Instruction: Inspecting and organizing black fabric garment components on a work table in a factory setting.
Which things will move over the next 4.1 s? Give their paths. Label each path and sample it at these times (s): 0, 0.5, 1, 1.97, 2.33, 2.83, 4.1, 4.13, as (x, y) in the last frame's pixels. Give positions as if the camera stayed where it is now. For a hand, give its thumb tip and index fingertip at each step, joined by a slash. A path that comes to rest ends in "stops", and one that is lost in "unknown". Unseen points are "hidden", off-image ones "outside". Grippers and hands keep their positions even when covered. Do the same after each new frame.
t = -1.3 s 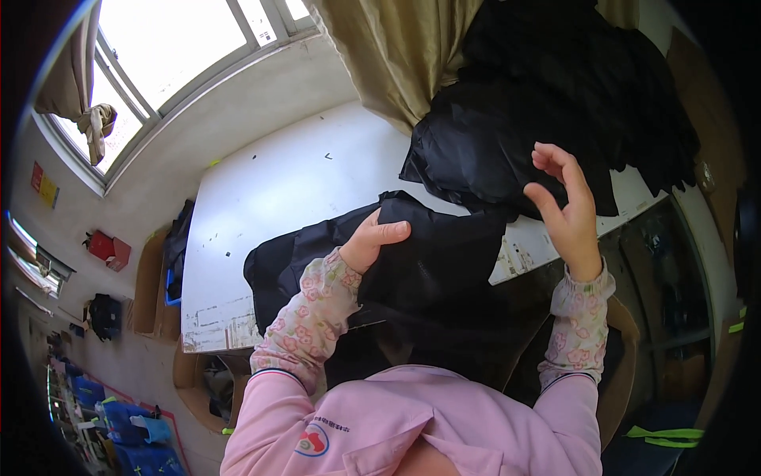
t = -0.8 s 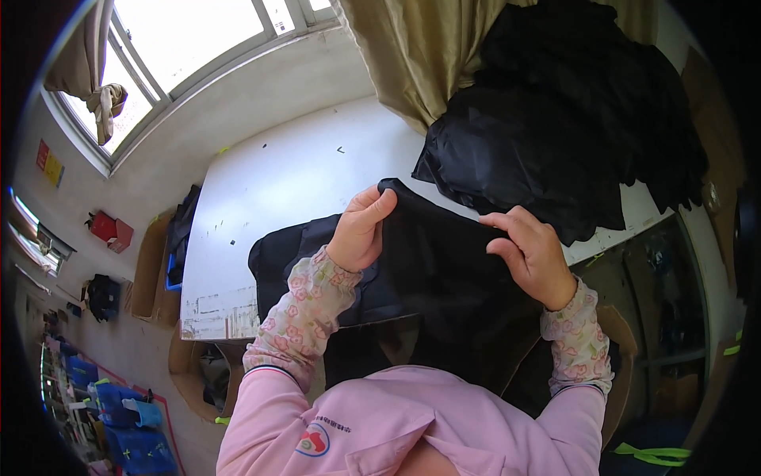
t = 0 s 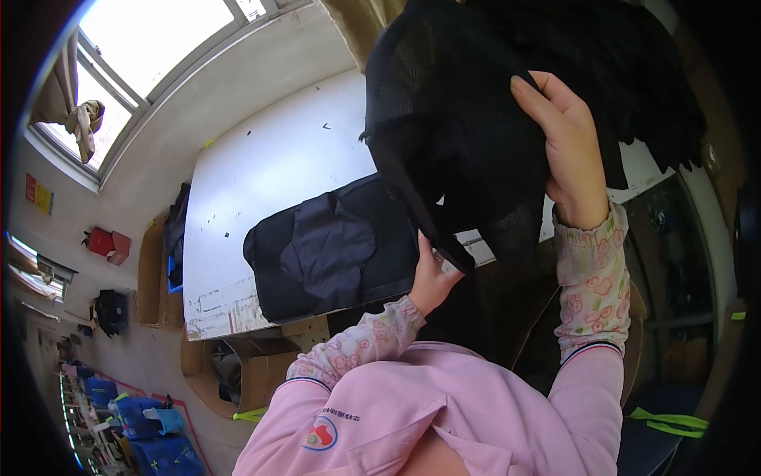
black fabric garment panel: (458, 137) (462, 162) (451, 201) (442, 117) (390, 118) (364, 159) (348, 236) (348, 236)
left hand: (467, 265)/(428, 225) (400, 198)/(415, 191) (330, 216)/(347, 200) (406, 65)/(385, 49) (390, 57)/(368, 39) (319, 166)/(324, 167) (317, 247)/(305, 227) (340, 246)/(329, 221)
right hand: (520, 81)/(507, 81) (516, 123)/(506, 126) (564, 136)/(563, 146) (511, 98)/(513, 75) (556, 94)/(560, 62) (281, 79)/(302, 83) (465, 146)/(471, 135) (450, 149)/(454, 140)

